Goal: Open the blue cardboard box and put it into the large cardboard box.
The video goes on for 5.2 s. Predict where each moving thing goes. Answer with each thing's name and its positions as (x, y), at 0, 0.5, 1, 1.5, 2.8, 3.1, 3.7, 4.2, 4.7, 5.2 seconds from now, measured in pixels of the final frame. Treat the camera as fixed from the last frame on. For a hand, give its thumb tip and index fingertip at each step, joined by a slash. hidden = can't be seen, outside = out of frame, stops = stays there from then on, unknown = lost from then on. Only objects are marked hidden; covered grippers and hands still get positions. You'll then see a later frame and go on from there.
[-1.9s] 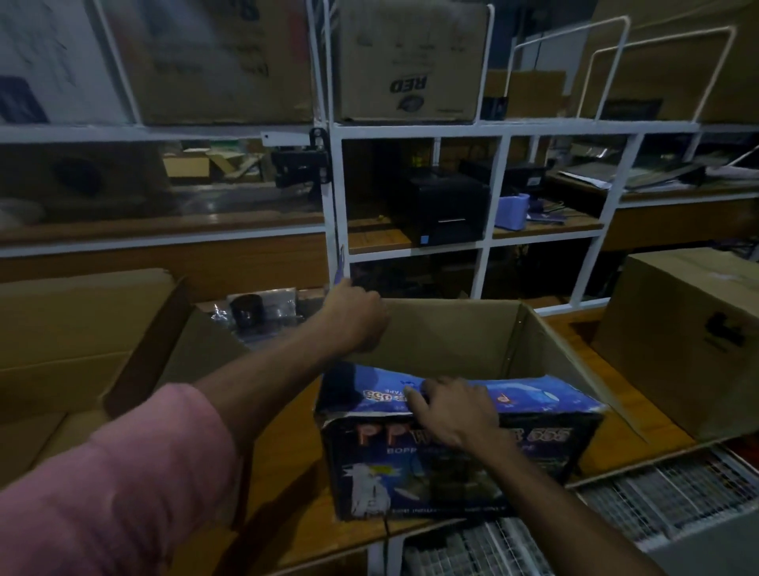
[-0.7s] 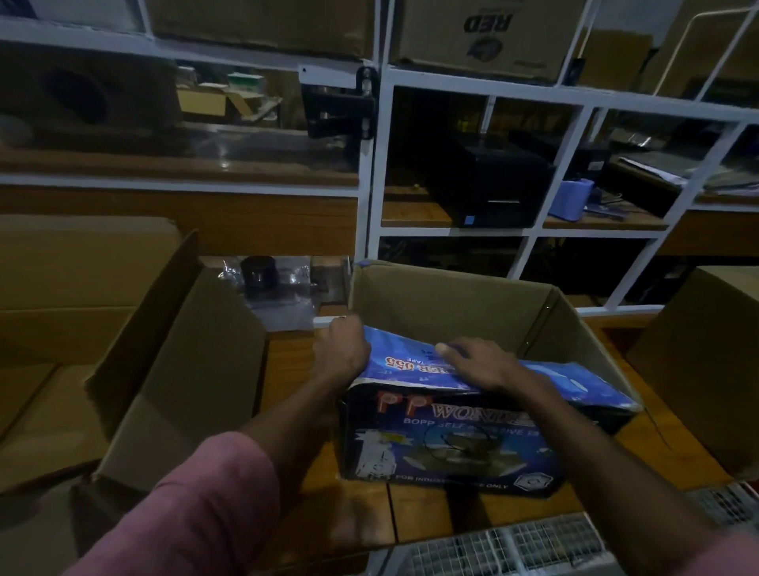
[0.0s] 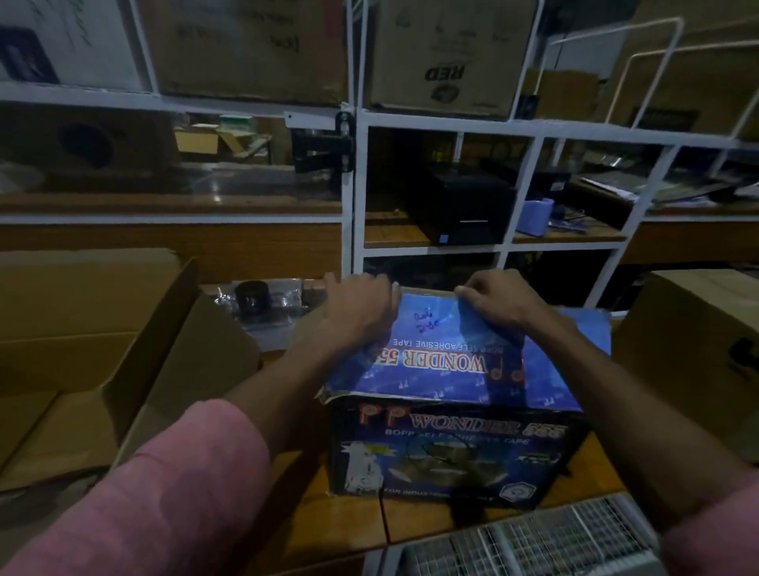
blue printed cardboard box: (451, 398) (445, 423) (436, 406) (435, 402) (430, 358) (422, 331) hidden hidden outside outside
left hand: (395, 293)/(382, 297) (409, 411)/(402, 415) (393, 411)/(390, 388) (383, 437)/(356, 373) (379, 395)/(360, 307) (337, 383)/(327, 276) unknown
right hand: (455, 286)/(465, 297) (459, 397)/(464, 403) (460, 429)/(455, 411) (505, 463)/(543, 412) (515, 389)/(563, 323) (526, 359)/(587, 280) unknown

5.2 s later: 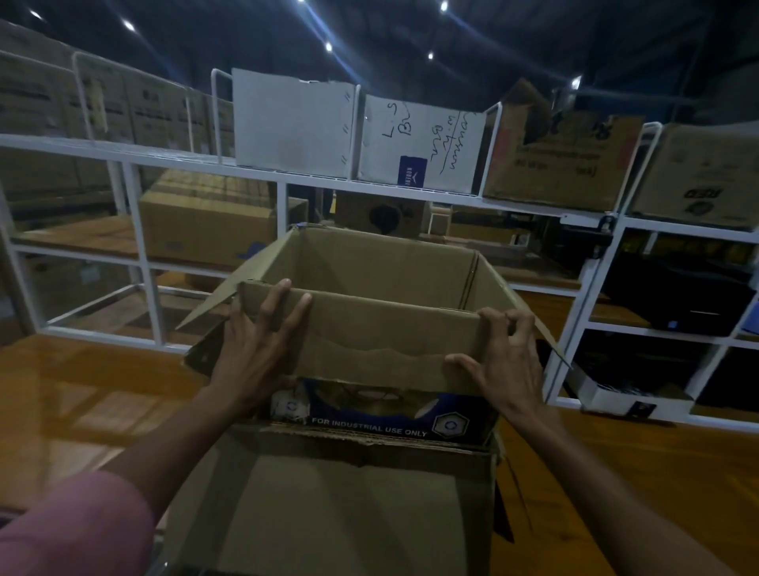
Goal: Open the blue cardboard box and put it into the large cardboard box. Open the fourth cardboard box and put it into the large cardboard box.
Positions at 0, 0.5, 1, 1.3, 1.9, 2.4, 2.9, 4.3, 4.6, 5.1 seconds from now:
blue printed cardboard box: (374, 333) (365, 348) (356, 385) (355, 386) (359, 384) (532, 350) stops
left hand: (292, 394)/(303, 301) (285, 423)/(291, 324) (259, 463)/(285, 378) (260, 462)/(284, 385) (352, 413)/(347, 369) (607, 445)/(617, 395) outside outside outside outside
right hand: (451, 357)/(484, 312) (425, 382)/(451, 336) (420, 411)/(438, 392) (417, 410)/(438, 394) (414, 406)/(433, 369) (615, 419)/(636, 395) outside outside outside outside

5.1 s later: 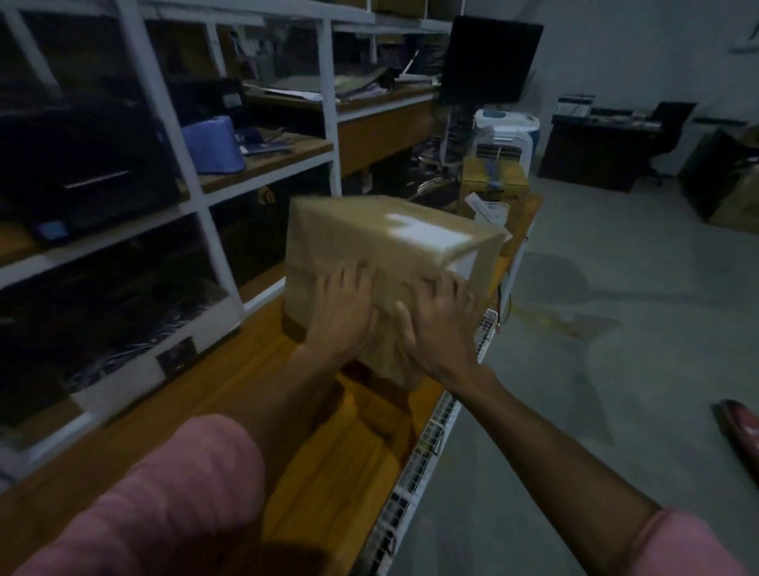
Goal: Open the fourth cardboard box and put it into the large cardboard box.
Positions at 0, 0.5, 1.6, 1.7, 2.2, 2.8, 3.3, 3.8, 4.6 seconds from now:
brown cardboard box with white label: (389, 285) (349, 296) (301, 497) (304, 491) (280, 476) outside outside outside outside
left hand: (385, 302)/(372, 266) (321, 367)/(319, 300) (261, 487)/(221, 417) (256, 474)/(225, 428) (203, 425)/(190, 425) outside outside outside outside
right hand: (402, 302)/(413, 283) (349, 338)/(349, 308) (346, 440)/(356, 380) (354, 419)/(364, 366) (371, 397)/(377, 329) (173, 568)/(189, 454) (166, 497)/(220, 412) (199, 424)/(221, 379) (1, 496)/(15, 434)

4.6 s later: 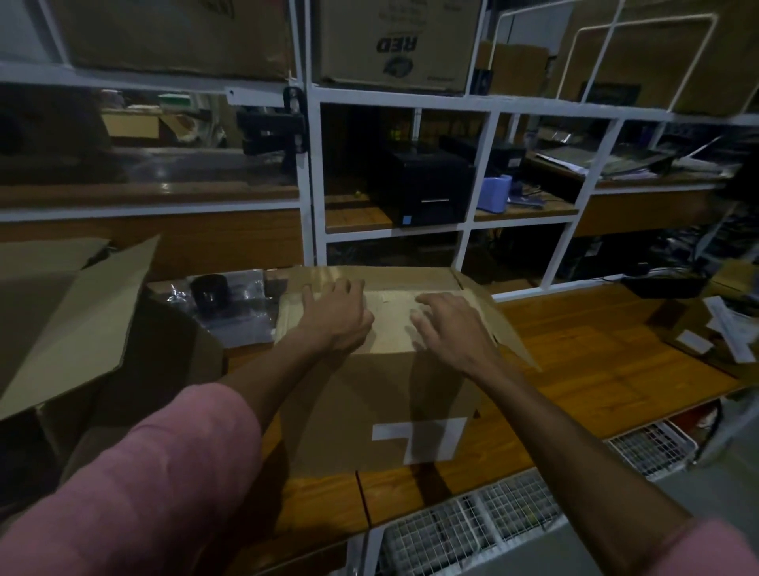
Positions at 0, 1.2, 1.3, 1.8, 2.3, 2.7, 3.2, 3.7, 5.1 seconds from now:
brown cardboard box with white label: (379, 368) (396, 378) (399, 378) (397, 373) (399, 397) (391, 393) (376, 375) (378, 382) (391, 400)
left hand: (369, 306)/(360, 281) (405, 360)/(383, 334) (393, 347)/(362, 331) (297, 339)/(295, 326) (299, 356)/(296, 349) (342, 354)/(348, 343) (345, 313)/(335, 269) (345, 311)/(337, 272) (373, 452)/(323, 372)
right hand: (415, 312)/(416, 296) (428, 379)/(416, 373) (429, 381)/(416, 371) (409, 384)/(405, 371) (402, 376)/(410, 396) (393, 348)/(391, 306) (378, 303)/(380, 270) (380, 300)/(377, 281) (458, 428)/(498, 371)

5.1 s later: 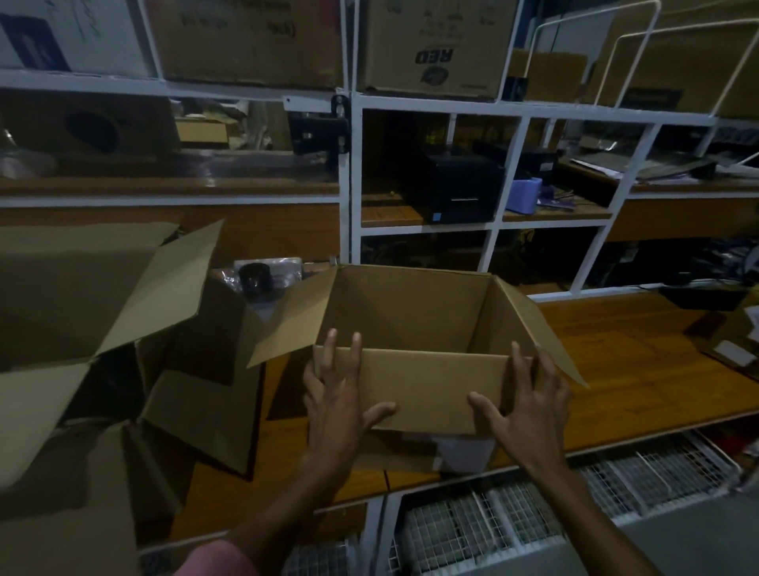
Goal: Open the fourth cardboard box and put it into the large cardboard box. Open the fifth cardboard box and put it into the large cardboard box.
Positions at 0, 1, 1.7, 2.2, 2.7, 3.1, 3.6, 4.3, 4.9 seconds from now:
brown cardboard box with white label: (413, 366) (414, 283) (198, 79) outside outside outside outside (20, 327) hidden
left hand: (395, 410)/(355, 335) (374, 316)/(352, 226) (70, 130)/outside unknown
right hand: (473, 396)/(513, 348) (476, 310)/(521, 224) (327, 119)/outside unknown

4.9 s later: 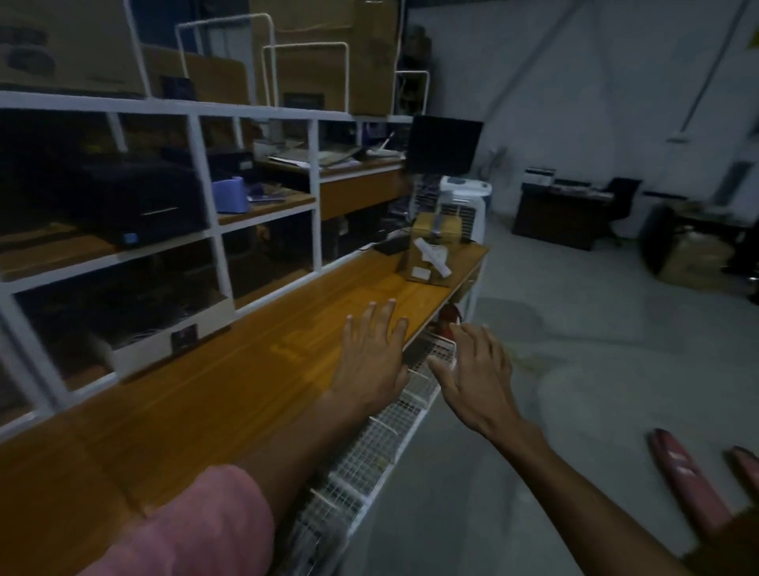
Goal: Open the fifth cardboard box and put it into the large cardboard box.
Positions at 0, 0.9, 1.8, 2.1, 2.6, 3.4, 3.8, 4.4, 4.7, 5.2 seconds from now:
small yellow-brown baby wash box: (435, 249) (435, 249) (446, 198) (426, 207) (399, 206) (377, 239) (380, 250) (345, 289) (277, 338) (164, 416)
left hand: (406, 365)/(403, 313) (422, 273)/(419, 248) (423, 250)/(422, 229) (412, 263)/(409, 247) (393, 258)/(392, 231) (373, 258)/(356, 236) (357, 285)/(347, 265) (309, 284)/(305, 283) (250, 323)/(245, 319) (117, 408)/(100, 398)
right hand: (435, 353)/(452, 329) (429, 260)/(438, 253) (424, 243)/(427, 236) (414, 263)/(416, 257) (403, 250)/(410, 235) (381, 259)/(382, 251) (374, 267)/(372, 265) (343, 283)/(334, 272) (295, 315)/(282, 301) (191, 385)/(183, 361)

